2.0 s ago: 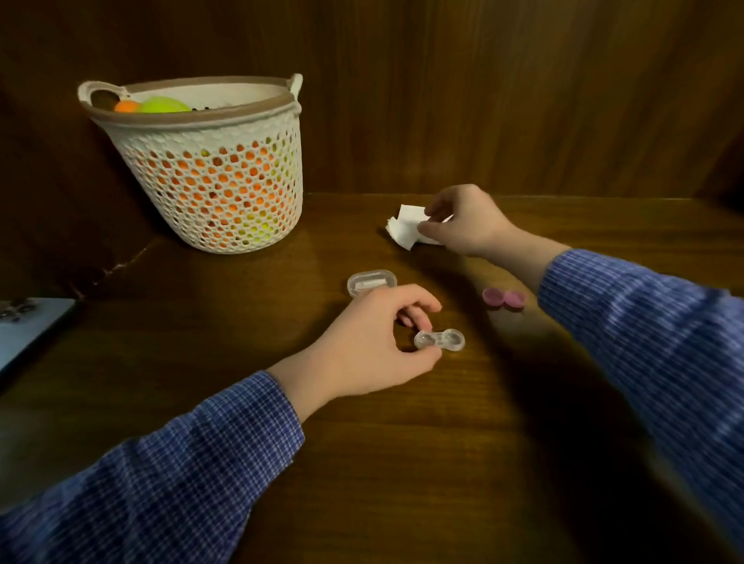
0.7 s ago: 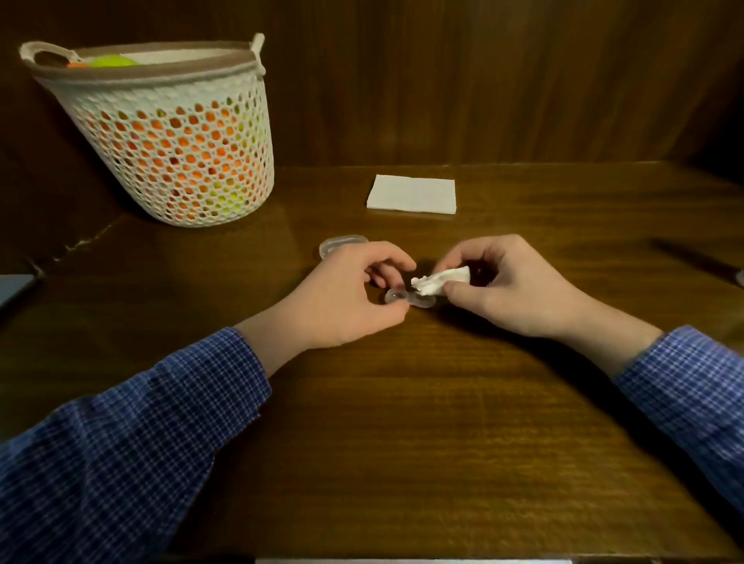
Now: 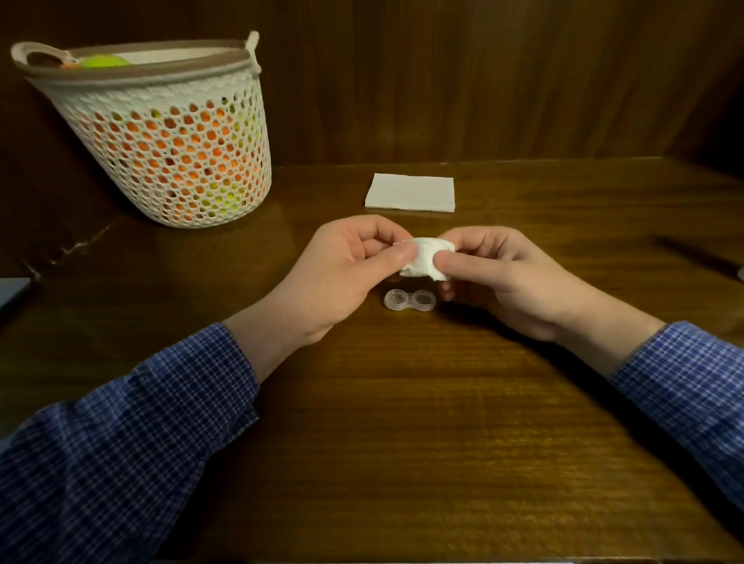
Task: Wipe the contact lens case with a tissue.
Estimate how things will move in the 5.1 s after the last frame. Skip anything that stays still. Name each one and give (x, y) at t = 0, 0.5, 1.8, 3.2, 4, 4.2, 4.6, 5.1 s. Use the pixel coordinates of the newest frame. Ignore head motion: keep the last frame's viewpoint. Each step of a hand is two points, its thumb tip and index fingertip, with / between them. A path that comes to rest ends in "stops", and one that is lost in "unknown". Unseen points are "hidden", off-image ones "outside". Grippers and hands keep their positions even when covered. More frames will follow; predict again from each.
small white tissue piece: (425, 257) (438, 249) (432, 269) (433, 269) (452, 248) (444, 256) (442, 253) (440, 260)
clear two-well contact lens case: (410, 300) (410, 300) (412, 266) (417, 278) (426, 258) (421, 273) (424, 277) (432, 256)
left hand: (405, 252)/(416, 247) (408, 254)/(431, 240) (413, 289)/(429, 261) (416, 297)/(423, 265) (424, 273)/(432, 245) (416, 257)/(439, 262) (413, 269)/(421, 251) (418, 273)/(427, 230)
right hand: (440, 261)/(424, 266) (445, 254)/(431, 226) (428, 268)/(430, 263) (421, 279)/(426, 281) (438, 244)/(446, 244) (432, 252)/(444, 252) (423, 248)/(433, 251) (424, 252)/(419, 254)

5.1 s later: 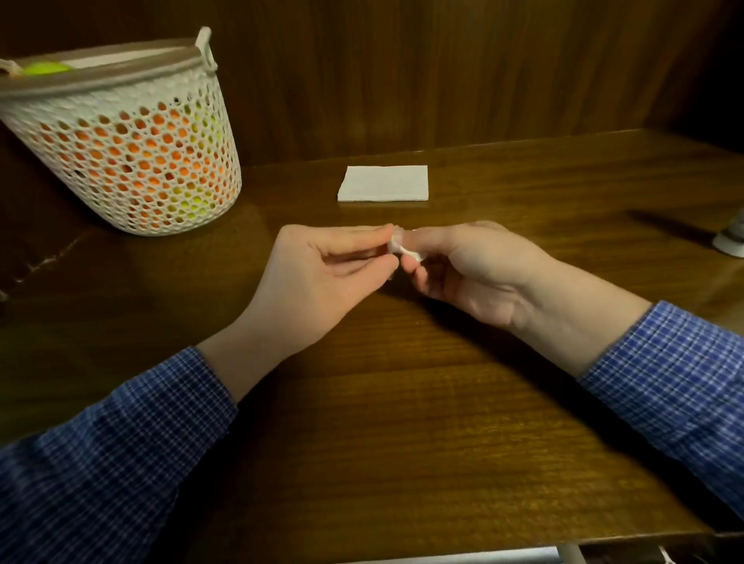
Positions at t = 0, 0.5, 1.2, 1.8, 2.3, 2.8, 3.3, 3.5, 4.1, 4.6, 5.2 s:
small white tissue piece: (406, 250) (400, 238) (395, 253) (405, 271) (400, 273) (414, 235) (398, 237) (402, 266) (402, 231) (397, 229) (399, 244)
clear two-well contact lens case: (394, 247) (374, 239) (379, 239) (394, 244) (394, 245) (392, 251) (382, 268) (384, 264) (379, 260) (384, 257) (385, 265)
left hand: (384, 265)/(389, 221) (369, 238)/(388, 225) (378, 262)/(402, 257) (387, 270)/(395, 242) (383, 265)/(392, 234) (376, 248)/(392, 244) (378, 258)/(393, 242) (379, 261)/(392, 236) (373, 245)/(402, 241) (375, 248)/(394, 230) (376, 253)/(383, 227)
right hand: (387, 243)/(384, 246) (395, 242)/(401, 234) (389, 254)/(392, 246) (387, 266)/(380, 269) (384, 262)/(377, 262) (404, 234)/(406, 233) (385, 238)/(392, 241) (375, 258)/(382, 259) (388, 234)/(395, 232) (394, 227)/(396, 233) (390, 238)/(382, 246)

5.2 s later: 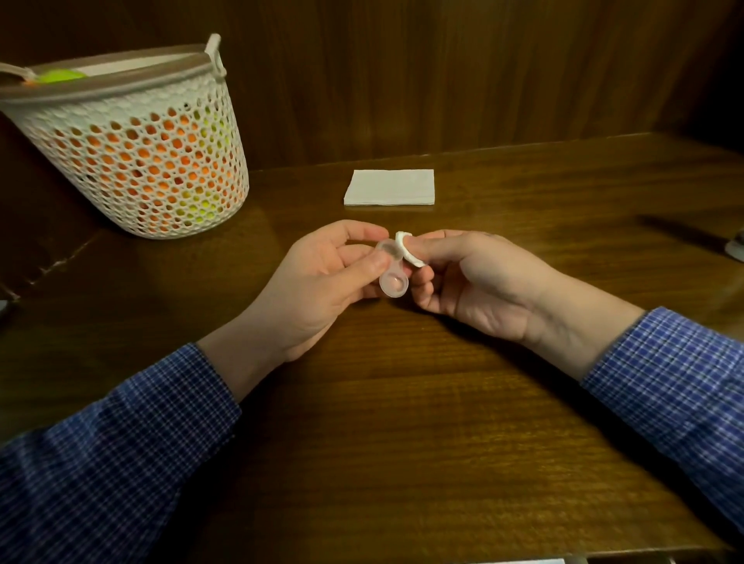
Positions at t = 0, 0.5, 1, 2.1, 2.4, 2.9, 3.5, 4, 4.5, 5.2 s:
small white tissue piece: (406, 249) (406, 256) (404, 266) (400, 239) (408, 234) (424, 223) (393, 246) (416, 224) (399, 235) (404, 242)
clear two-well contact lens case: (392, 270) (390, 272) (387, 266) (378, 240) (388, 241) (399, 243) (393, 231) (391, 230) (391, 232) (383, 260)
left hand: (383, 258)/(389, 232) (384, 260)/(390, 228) (380, 255)/(395, 239) (380, 257)/(367, 214) (369, 242)/(377, 222) (378, 252)/(400, 234) (374, 246)/(396, 237) (373, 242)/(390, 239) (375, 254)/(386, 235) (390, 281)/(385, 240)
right hand: (396, 244)/(389, 251) (400, 251)/(393, 256) (398, 265)/(398, 267) (403, 235)/(406, 235) (408, 235)/(418, 230) (428, 219)/(429, 221) (402, 240)/(404, 234) (419, 218)/(420, 219) (401, 233)/(406, 234) (395, 241)/(403, 234)

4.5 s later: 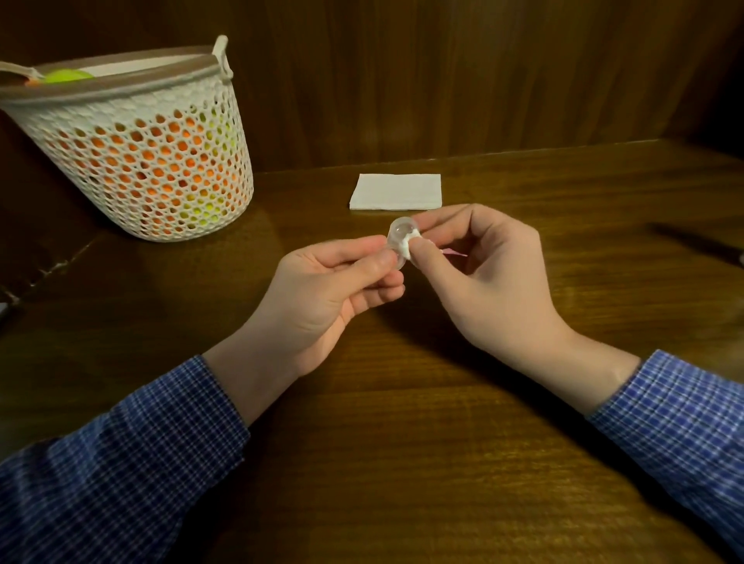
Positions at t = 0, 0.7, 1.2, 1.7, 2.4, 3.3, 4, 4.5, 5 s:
small white tissue piece: (409, 243) (414, 250) (417, 252) (414, 263) (432, 264) (386, 289) (403, 286) (467, 210) (485, 252)
clear two-well contact lens case: (401, 240) (391, 267) (405, 261) (398, 254) (388, 288) (383, 304) (392, 302) (388, 294) (384, 289)
left hand: (384, 262)/(395, 242) (398, 289)/(393, 247) (393, 274)/(402, 255) (379, 269)/(383, 252) (373, 286)/(382, 273) (394, 314)/(390, 310) (392, 316)/(400, 299) (385, 309)/(390, 294) (383, 286)/(388, 258)
right hand: (411, 240)/(416, 242) (404, 249)/(413, 242) (411, 254)/(416, 231) (403, 265)/(401, 257) (424, 264)/(428, 256) (380, 282)/(375, 279) (401, 272)/(395, 273) (470, 202)/(468, 205) (477, 243)/(476, 246)

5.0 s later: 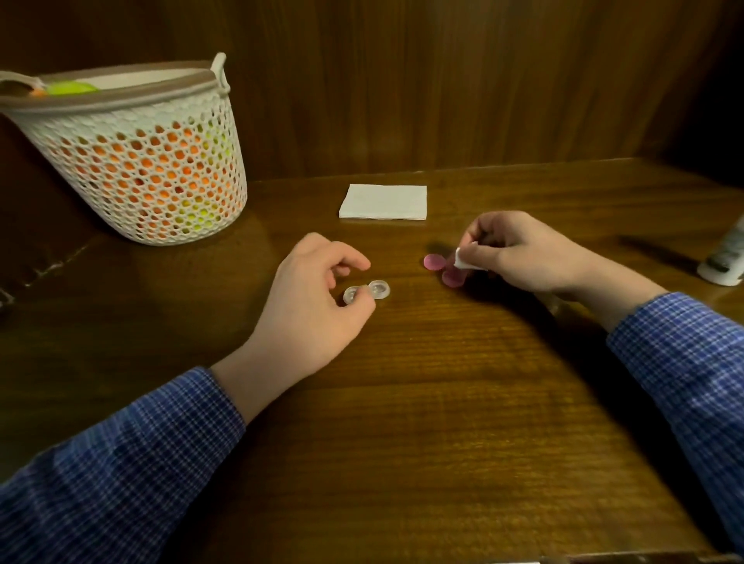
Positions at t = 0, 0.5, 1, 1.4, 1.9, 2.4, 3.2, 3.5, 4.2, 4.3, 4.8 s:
small white tissue piece: (464, 259) (466, 283) (436, 305) (423, 284) (428, 284) (417, 285) (430, 270) (426, 271) (431, 241) (427, 244) (418, 291)
pink lens case cap: (453, 277) (426, 345) (414, 324) (403, 290) (411, 294) (398, 288) (410, 280) (406, 279) (409, 265) (405, 264) (409, 309)
left hand: (367, 289)/(371, 263) (423, 312)/(424, 290) (422, 336)/(428, 317) (412, 311)/(412, 271) (414, 313)/(420, 276) (404, 307)/(412, 295) (405, 304)/(418, 261) (404, 294)/(414, 259) (400, 268)/(425, 271) (399, 274)/(424, 265) (407, 292)/(424, 316)
right hand: (456, 251)/(456, 254) (456, 277)/(453, 281) (429, 304)/(425, 307) (412, 286)/(412, 281) (411, 298)/(408, 299) (409, 288)/(404, 281) (406, 273)/(406, 296) (402, 275)/(402, 280) (420, 244)/(415, 242) (425, 246)/(415, 242) (412, 297)/(413, 283)

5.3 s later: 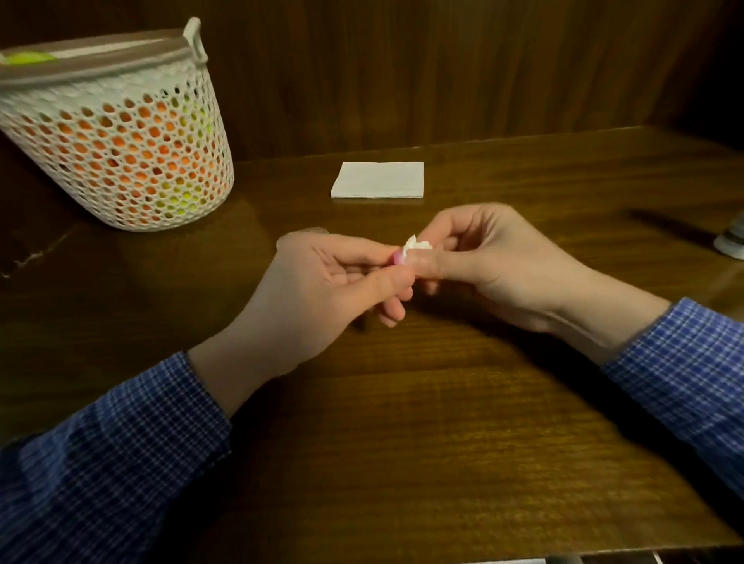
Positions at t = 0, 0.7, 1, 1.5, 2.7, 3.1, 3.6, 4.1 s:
small white tissue piece: (415, 245) (440, 220) (448, 217) (455, 212) (402, 251) (406, 242) (406, 263) (416, 254)
pink lens case cap: (400, 258) (366, 233) (367, 204) (372, 235) (364, 232) stops
pink lens case cap: (429, 240) (429, 240) (429, 240) (429, 240) (376, 265) (393, 253) (394, 282) (408, 252)
left hand: (405, 276)/(416, 254) (371, 252)/(375, 228) (380, 213)/(381, 203) (379, 230)/(376, 211) (388, 289)/(394, 242) (393, 279)/(396, 234) (387, 268)/(416, 274) (400, 264)/(402, 227)
right hand: (410, 265)/(407, 264) (434, 219)/(429, 220) (440, 216)/(434, 216) (447, 210)/(444, 209) (402, 257)/(392, 248) (410, 252)/(397, 249) (404, 267)/(403, 259) (406, 252)/(378, 257)

